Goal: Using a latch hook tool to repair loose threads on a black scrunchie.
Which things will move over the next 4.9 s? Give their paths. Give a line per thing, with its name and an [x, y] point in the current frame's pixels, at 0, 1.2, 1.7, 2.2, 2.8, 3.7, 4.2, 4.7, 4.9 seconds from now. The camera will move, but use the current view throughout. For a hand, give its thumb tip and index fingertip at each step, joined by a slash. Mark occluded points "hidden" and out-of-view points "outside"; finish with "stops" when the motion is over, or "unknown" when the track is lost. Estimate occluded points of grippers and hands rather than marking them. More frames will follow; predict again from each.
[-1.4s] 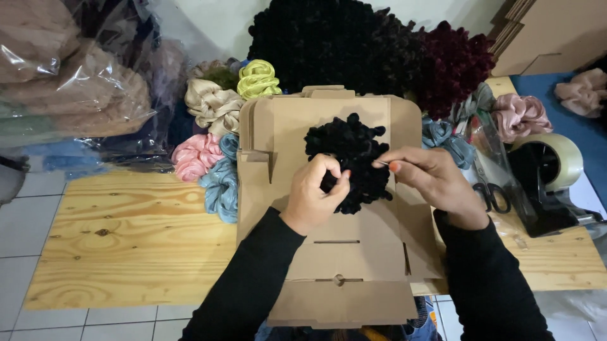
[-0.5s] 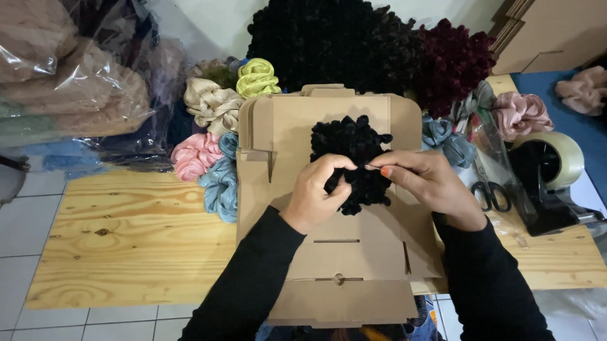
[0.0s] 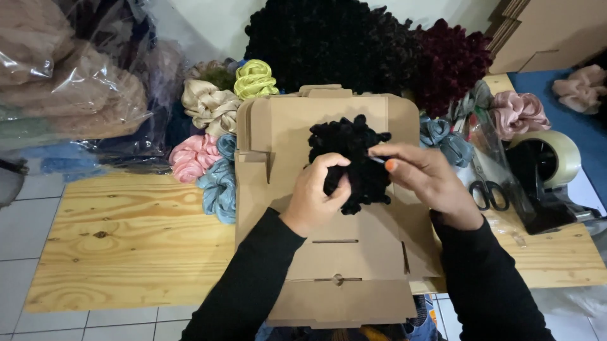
black fluffy scrunchie: [350, 163] [349, 157] [357, 148] [339, 142] stops
small metal latch hook tool: [380, 161] [385, 161] [392, 154] [364, 151] [368, 152] [371, 154] [366, 158] [369, 154] [369, 153]
left hand: [344, 176]/[346, 160] [344, 175]/[347, 167] [357, 153]/[341, 152] [343, 164]/[335, 159] [336, 163]/[330, 157] [325, 162]/[324, 134] [335, 155]/[336, 155] [335, 162]/[333, 141] [333, 162]/[330, 140]
right hand: [389, 161]/[368, 147] [394, 164]/[374, 157] [406, 155]/[385, 141] [374, 153]/[357, 147] [377, 154]/[359, 149] [379, 156]/[362, 153] [372, 161]/[354, 152] [375, 153]/[358, 147] [378, 157]/[364, 151]

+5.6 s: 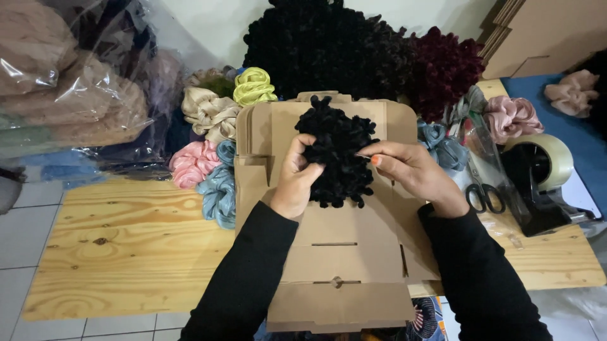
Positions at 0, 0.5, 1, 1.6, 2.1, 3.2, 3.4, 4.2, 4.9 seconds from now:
small metal latch hook tool: [367, 157] [357, 168] [356, 166] [361, 158] [367, 161] [363, 158] [366, 158] [359, 162] [354, 172]
left hand: [323, 165]/[316, 146] [315, 145]/[320, 137] [332, 163]/[313, 149] [337, 166]/[326, 146] [329, 160]/[319, 141] [330, 161]/[320, 156] stops
right hand: [375, 159]/[357, 155] [365, 169]/[350, 156] [362, 165]/[348, 160] [365, 158]/[351, 153] [373, 163]/[357, 157] [370, 161]/[357, 157] [373, 157]/[357, 155] [367, 162]/[352, 158] [365, 170]/[348, 157]

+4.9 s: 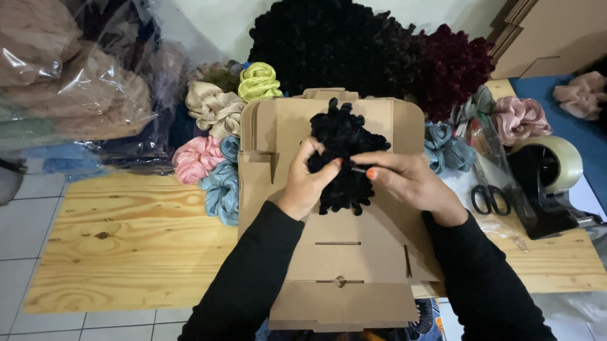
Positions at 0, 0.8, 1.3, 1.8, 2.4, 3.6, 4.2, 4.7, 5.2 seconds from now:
small metal latch hook tool: [362, 170] [368, 156] [367, 159] [369, 157] [363, 167] [366, 158] [365, 157] [367, 160] [369, 160]
left hand: [337, 159]/[324, 157] [333, 163]/[321, 152] [328, 160]/[314, 141] [338, 168]/[327, 149] [345, 165]/[334, 159] [336, 162]/[329, 142] stops
right hand: [373, 170]/[357, 156] [376, 159]/[359, 153] [375, 158]/[358, 156] [377, 157]/[359, 151] [376, 167]/[357, 150] [373, 159]/[358, 153] [374, 159]/[359, 152] [375, 166]/[358, 160] [371, 163]/[355, 160]

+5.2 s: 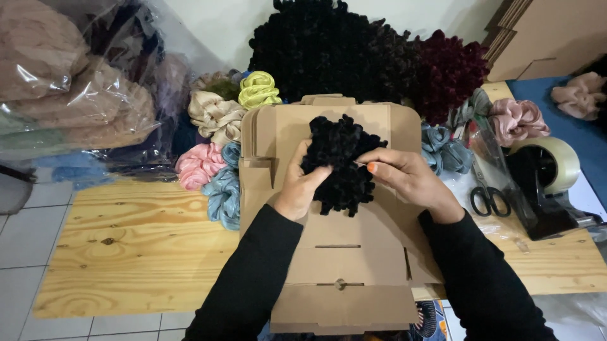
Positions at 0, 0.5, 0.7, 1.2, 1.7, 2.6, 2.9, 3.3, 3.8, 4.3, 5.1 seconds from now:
black fluffy scrunchie: [342, 164] [344, 165] [344, 165] [345, 165] [346, 164] [348, 164] [352, 164] [352, 165] [352, 165] [355, 165] [353, 154]
small metal latch hook tool: [364, 164] [365, 166] [362, 169] [366, 167] [367, 166] [386, 152] [381, 163] [375, 169] [375, 167] [382, 162] [375, 162]
left hand: [333, 166]/[326, 150] [326, 153]/[328, 143] [331, 157]/[331, 144] [335, 173]/[326, 152] [334, 177]/[328, 152] [340, 178]/[342, 163] [351, 186]/[356, 181] [352, 191]/[356, 187] [348, 190]/[357, 161] [352, 191]/[357, 182] [334, 168]/[340, 180]
right hand: [366, 167]/[351, 164] [371, 168]/[356, 168] [368, 166]/[354, 172] [372, 167]/[358, 169] [374, 168]/[361, 166] [394, 154]/[377, 156] [388, 165]/[373, 163] [384, 170]/[368, 168] [384, 167]/[367, 169] [386, 162]/[371, 161] [381, 160]/[365, 147]

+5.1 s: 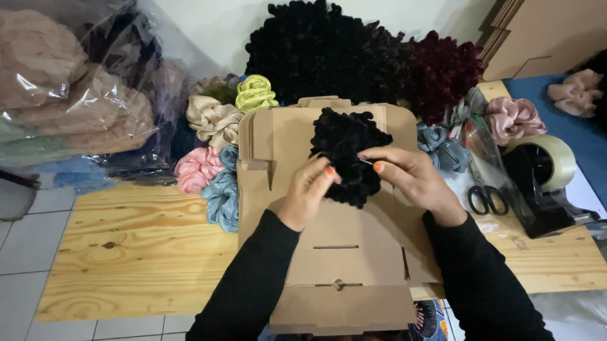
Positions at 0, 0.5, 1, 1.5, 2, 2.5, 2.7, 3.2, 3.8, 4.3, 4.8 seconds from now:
black fluffy scrunchie: [348, 155] [348, 159] [349, 162] [348, 166] [349, 164] [349, 165] [348, 166] [350, 168] [347, 166] [347, 177] [346, 173]
small metal latch hook tool: [369, 163] [366, 164] [374, 163] [373, 172] [373, 164] [367, 169] [367, 167] [371, 160] [375, 162] [366, 176] [379, 171]
left hand: [330, 170]/[336, 182] [339, 176]/[327, 174] [340, 180]/[336, 135] [347, 187]/[357, 177] [344, 185]/[351, 174] [343, 173]/[339, 169] [342, 172]/[330, 172] [340, 180]/[331, 176] [334, 174]/[319, 147] [339, 173]/[321, 156] [335, 178]/[333, 154]
right hand: [375, 160]/[359, 149] [370, 163]/[356, 159] [381, 166]/[363, 161] [380, 173]/[365, 165] [379, 168]/[364, 164] [373, 167]/[358, 158] [374, 169]/[357, 163] [382, 165]/[362, 161] [383, 164]/[365, 163] [371, 177]/[353, 174] [389, 173]/[369, 164]

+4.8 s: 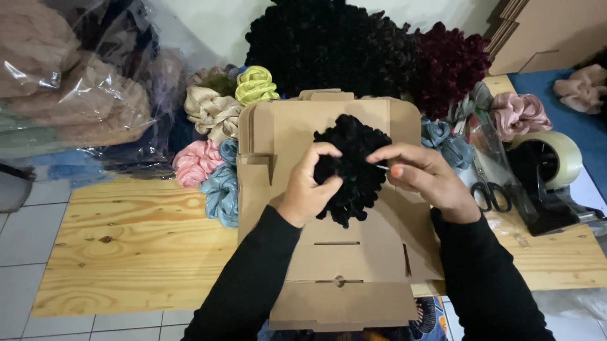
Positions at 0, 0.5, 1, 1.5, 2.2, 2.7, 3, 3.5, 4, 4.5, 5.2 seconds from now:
small metal latch hook tool: [384, 167] [381, 163] [367, 177] [375, 162] [371, 168] [371, 168] [365, 171] [369, 164] [368, 167] stops
left hand: [338, 174]/[337, 149] [338, 175]/[340, 163] [345, 168]/[330, 171] [350, 179]/[336, 167] [351, 173]/[356, 149] [351, 176]/[352, 151] [355, 178]/[356, 154] [341, 170]/[329, 144] [345, 172]/[338, 142] [339, 176]/[338, 159] [344, 167]/[340, 166]
right hand: [394, 168]/[374, 159] [392, 166]/[372, 156] [373, 174]/[352, 162] [389, 166]/[368, 152] [382, 170]/[364, 159] [380, 168]/[363, 160] [374, 173]/[360, 164] [378, 164]/[361, 162] [379, 168]/[358, 156] [379, 164]/[359, 160] [374, 168]/[354, 160]

